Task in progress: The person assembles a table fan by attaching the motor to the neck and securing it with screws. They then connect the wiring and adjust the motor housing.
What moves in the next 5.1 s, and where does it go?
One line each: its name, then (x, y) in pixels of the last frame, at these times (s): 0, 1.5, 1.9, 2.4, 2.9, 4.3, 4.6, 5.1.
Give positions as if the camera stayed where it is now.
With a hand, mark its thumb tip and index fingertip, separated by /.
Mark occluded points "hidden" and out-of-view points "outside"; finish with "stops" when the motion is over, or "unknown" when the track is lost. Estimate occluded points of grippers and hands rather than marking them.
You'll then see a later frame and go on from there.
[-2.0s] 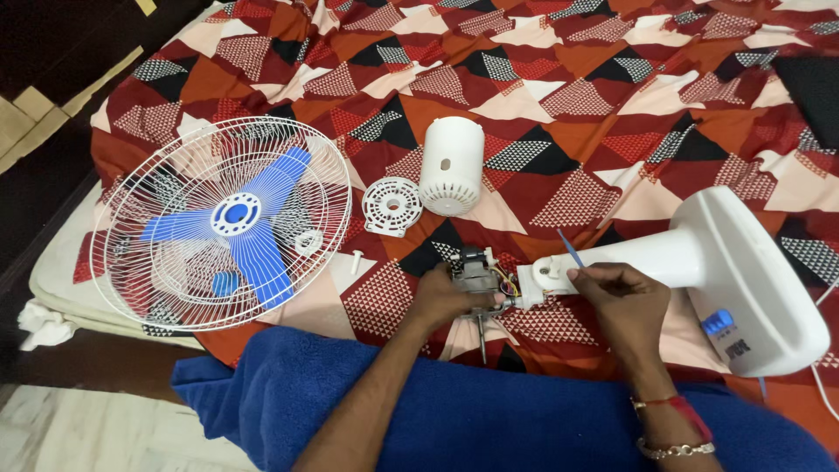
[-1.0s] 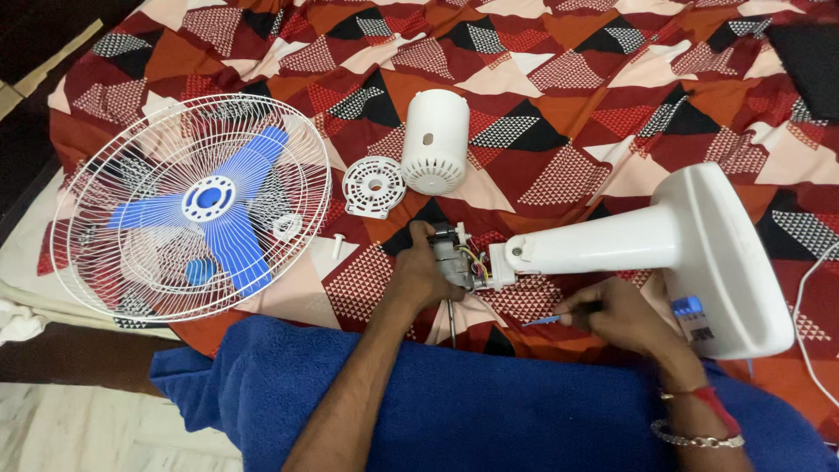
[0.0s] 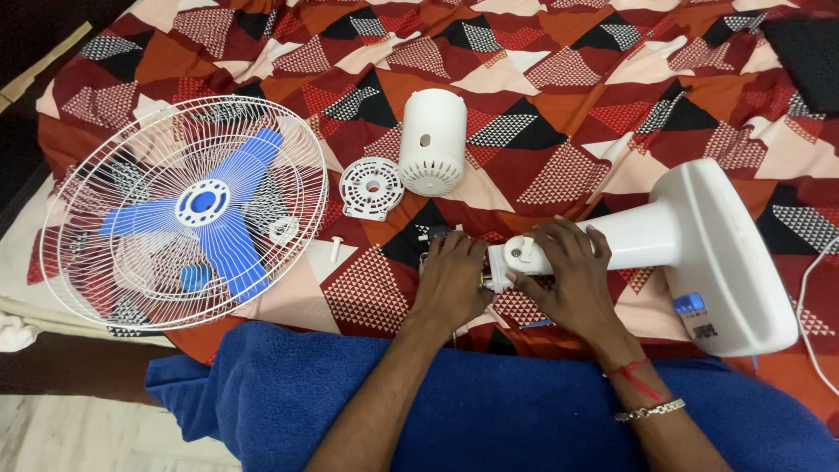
left hand: (490, 297)/(483, 240) (505, 330)/(493, 231) (507, 327)/(492, 218) (512, 336)/(507, 218) (536, 340)/(515, 210) (537, 310)/(512, 242) (533, 306)/(509, 251) (522, 287)/(509, 236)
right hand: (512, 278)/(534, 234) (538, 287)/(526, 236) (517, 277)/(530, 237) (515, 267)/(532, 249) (516, 269)/(531, 251) (533, 269)/(548, 244) (548, 246)/(553, 237) (537, 250)/(540, 242)

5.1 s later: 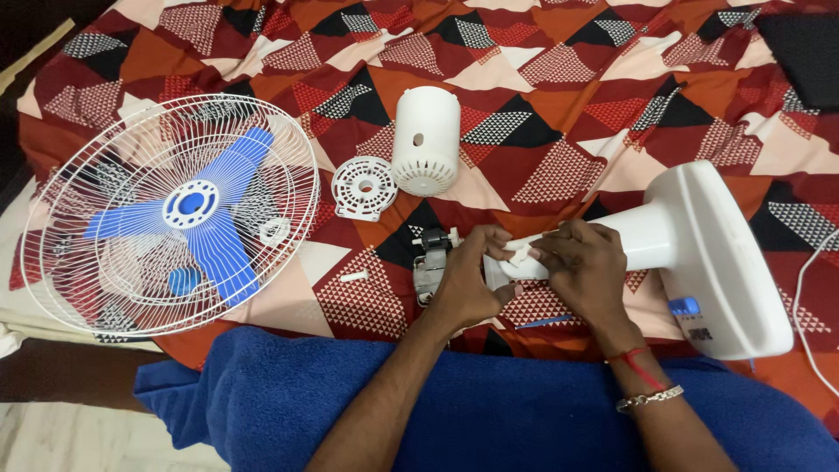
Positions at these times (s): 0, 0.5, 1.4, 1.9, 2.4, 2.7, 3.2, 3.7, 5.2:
left hand: (520, 289)/(507, 238) (523, 298)/(518, 230) (516, 289)/(507, 216) (508, 287)/(508, 213) (506, 281)/(505, 222) (512, 279)/(506, 215) (504, 281)/(505, 215) (504, 288)/(508, 214) (502, 285)/(510, 222)
right hand: (534, 252)/(537, 244) (528, 276)/(533, 244) (525, 268)/(535, 240) (527, 277)/(533, 247) (537, 252)/(536, 239) (526, 284)/(525, 239) (536, 255)/(539, 245) (530, 264)/(534, 234) (531, 255)/(535, 231)

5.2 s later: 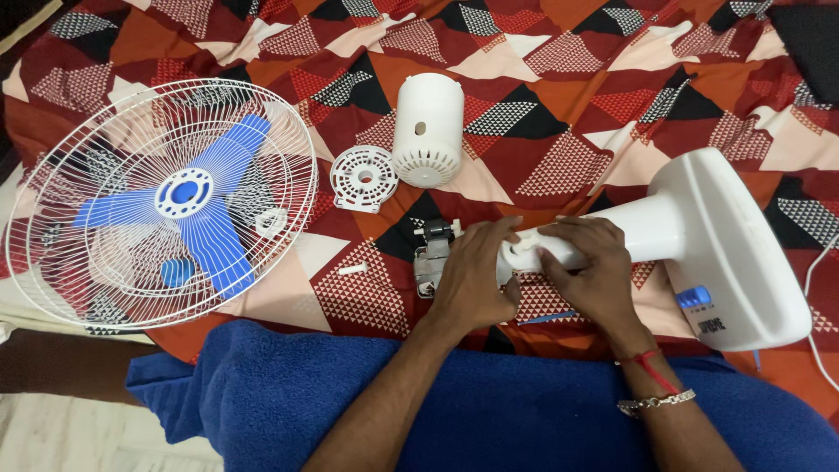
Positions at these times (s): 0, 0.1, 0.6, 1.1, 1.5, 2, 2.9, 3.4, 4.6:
right hand: (538, 253)/(543, 228) (542, 249)/(545, 232) (543, 259)/(543, 228) (539, 266)/(530, 233) (540, 246)/(541, 229) (532, 261)/(532, 234) (539, 250)/(542, 236) (531, 278)/(525, 235) (540, 247)/(543, 228)

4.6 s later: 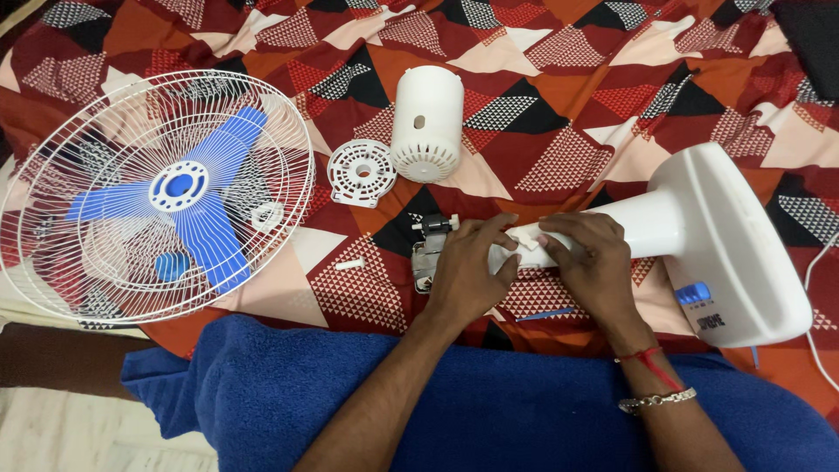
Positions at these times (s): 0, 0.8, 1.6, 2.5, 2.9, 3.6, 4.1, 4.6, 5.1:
white fan stand with motor: (655, 224) (661, 227) (656, 231) (656, 231) (656, 231) (654, 229) (654, 223) (655, 224) (652, 197)
small blue screwdriver: (548, 313) (548, 313) (548, 313) (548, 313) (548, 313) (548, 313) (582, 280) (614, 249) (649, 221)
white T-shaped wing knob: (526, 239) (531, 237) (405, 192) hidden hidden (338, 225) stops
left hand: (514, 264)/(515, 218) (540, 265)/(527, 223) (415, 194)/(408, 181) (335, 229)/(336, 223) (342, 226)/(334, 225) (456, 268)/(417, 221) (469, 261)/(443, 257) (469, 227)/(421, 248) (442, 197)/(422, 247)
right hand: (540, 242)/(544, 223) (535, 250)/(538, 228) (538, 270)/(553, 227) (540, 273)/(554, 231) (541, 272)/(556, 230) (561, 281)/(555, 273) (541, 319)/(534, 306) (621, 252)/(619, 251) (656, 216)/(653, 211)

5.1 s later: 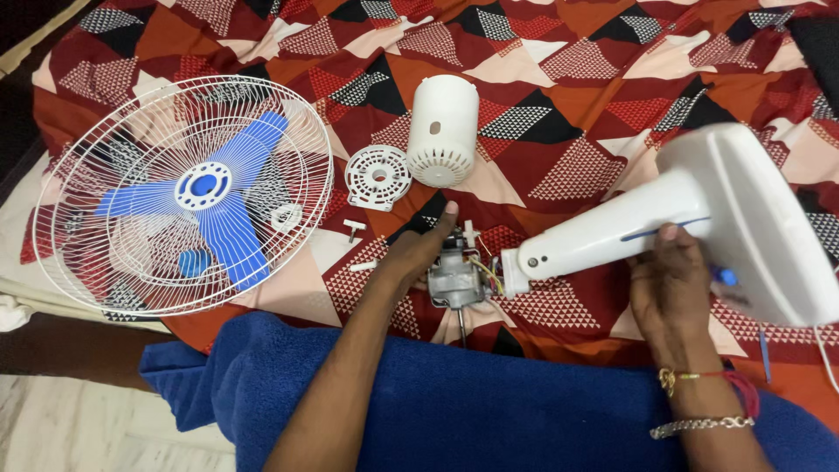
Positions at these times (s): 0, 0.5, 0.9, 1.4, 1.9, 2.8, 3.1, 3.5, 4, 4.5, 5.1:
white fan stand with motor: (666, 207) (641, 187) (638, 186) (644, 194) (641, 190) (645, 183) stops
small blue screwdriver: (662, 229) (639, 229) (593, 251) (610, 232) (561, 261) (572, 240) (575, 249) (557, 251) (544, 251) stops
left hand: (457, 202)/(436, 251) (469, 219)/(432, 252) (531, 277)/(513, 216) (526, 308)/(530, 264) (528, 305)/(527, 261) (533, 292)/(523, 246) (532, 292)/(524, 246) (532, 291)/(524, 249) (531, 291)/(525, 248) (531, 291)/(525, 246) (531, 290)/(522, 240)
right hand: (670, 225)/(667, 220) (645, 227)/(639, 225) (592, 250)/(592, 236) (637, 233)/(613, 229) (556, 262)/(553, 243) (589, 244)/(595, 224) (568, 247)/(591, 209) (556, 252)/(566, 234) (545, 250)/(549, 234) (556, 253)/(536, 239) (537, 249)/(544, 237)

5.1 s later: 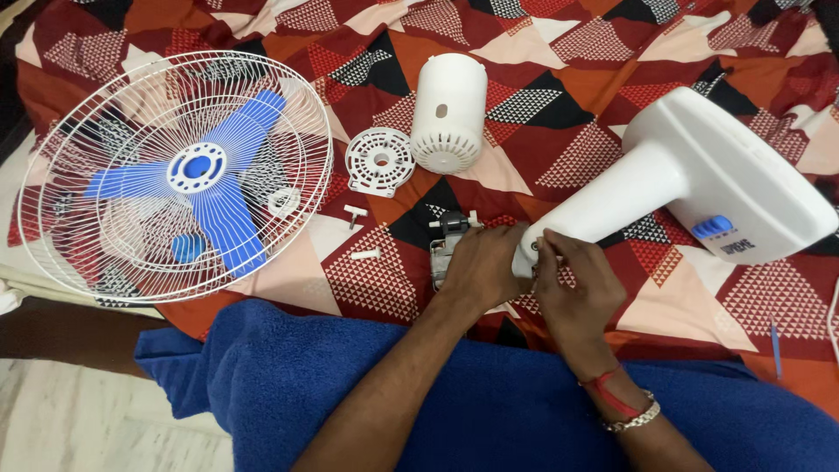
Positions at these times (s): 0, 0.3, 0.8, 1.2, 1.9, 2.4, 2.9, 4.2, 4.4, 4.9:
left hand: (532, 283)/(525, 232) (528, 287)/(527, 242) (531, 287)/(527, 242) (530, 284)/(527, 245) (532, 288)/(527, 242) (531, 285)/(526, 243) (531, 289)/(523, 239) (539, 241)/(555, 192) (543, 233)/(552, 223) (532, 237)/(532, 208)
right hand: (543, 243)/(551, 230) (549, 244)/(551, 234) (570, 256)/(539, 238) (557, 241)/(560, 238) (549, 243)/(537, 236) (553, 254)/(544, 239) (555, 247)/(537, 233) (545, 238)/(534, 226) (542, 239)/(544, 233) (537, 264)/(554, 233)

